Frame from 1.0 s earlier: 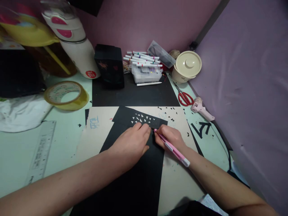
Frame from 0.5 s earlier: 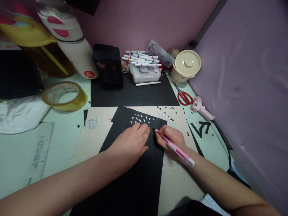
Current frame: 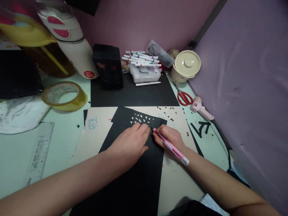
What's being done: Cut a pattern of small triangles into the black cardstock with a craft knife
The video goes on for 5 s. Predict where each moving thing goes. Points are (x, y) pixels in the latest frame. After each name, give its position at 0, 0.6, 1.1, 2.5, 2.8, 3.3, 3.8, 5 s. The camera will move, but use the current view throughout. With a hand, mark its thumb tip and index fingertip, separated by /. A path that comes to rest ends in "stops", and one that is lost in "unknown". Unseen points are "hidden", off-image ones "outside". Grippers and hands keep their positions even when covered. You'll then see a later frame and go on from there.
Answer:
pink craft knife: (171, 147) (169, 145) (169, 148) (170, 146) (169, 145) (173, 150) (171, 143) (173, 137)
right hand: (155, 134)/(157, 139) (154, 134)/(156, 138) (155, 133)/(157, 140) (155, 135)/(157, 138) (154, 133)/(156, 137) (156, 135)/(159, 141) (155, 134)/(157, 136) (155, 132)/(157, 129)

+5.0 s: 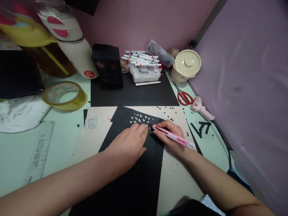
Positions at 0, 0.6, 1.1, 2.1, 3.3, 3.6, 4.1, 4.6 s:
pink craft knife: (173, 137) (160, 137) (159, 136) (184, 110) (178, 135) (174, 137) stops
black cardstock with triangle cutouts: (125, 172) (125, 175) (125, 174) (124, 168) (115, 141) stops
left hand: (145, 146)/(147, 131) (144, 148)/(142, 135) (143, 148)/(142, 133) (146, 149)/(145, 128) (136, 149)/(146, 138) (135, 150)/(148, 139) (134, 151)/(147, 142) (134, 151)/(147, 142)
right hand: (154, 132)/(156, 129) (151, 130)/(147, 128) (152, 128)/(147, 130) (174, 102)/(179, 100) (160, 136)/(158, 135) (159, 138)/(154, 139) stops

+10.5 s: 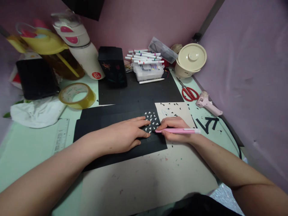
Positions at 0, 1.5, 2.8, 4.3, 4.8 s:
pink craft knife: (177, 131) (177, 129) (176, 132) (186, 120) (180, 119)
left hand: (138, 141)/(151, 136) (138, 142)/(151, 136) (138, 145)/(149, 129) (148, 169)/(153, 147) (154, 170)/(153, 142)
right hand: (162, 131)/(158, 133) (163, 128)/(157, 129) (160, 132)/(154, 126) (167, 117)/(163, 117) (164, 125)/(163, 124)

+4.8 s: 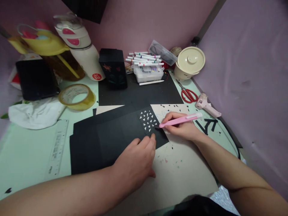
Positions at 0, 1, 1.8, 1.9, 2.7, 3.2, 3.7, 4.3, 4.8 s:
pink craft knife: (180, 121) (175, 123) (175, 122) (175, 121) (177, 121) (175, 123) (176, 121) (176, 122) (175, 124)

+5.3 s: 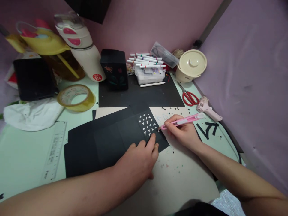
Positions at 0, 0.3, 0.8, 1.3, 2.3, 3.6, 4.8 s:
pink craft knife: (180, 122) (182, 131) (181, 133) (181, 134) (180, 145) (182, 147) (192, 136)
left hand: (150, 174)/(156, 146) (150, 174)/(156, 146) (151, 175)/(157, 144) (151, 175)/(156, 143) (151, 174)/(157, 145) (151, 174)/(158, 144) (155, 178)/(154, 141)
right hand: (166, 123)/(167, 126) (164, 129)/(168, 132) (164, 130)/(166, 134) (164, 130)/(166, 134) (164, 136)/(163, 140) (163, 136)/(166, 142) (169, 132)/(173, 136)

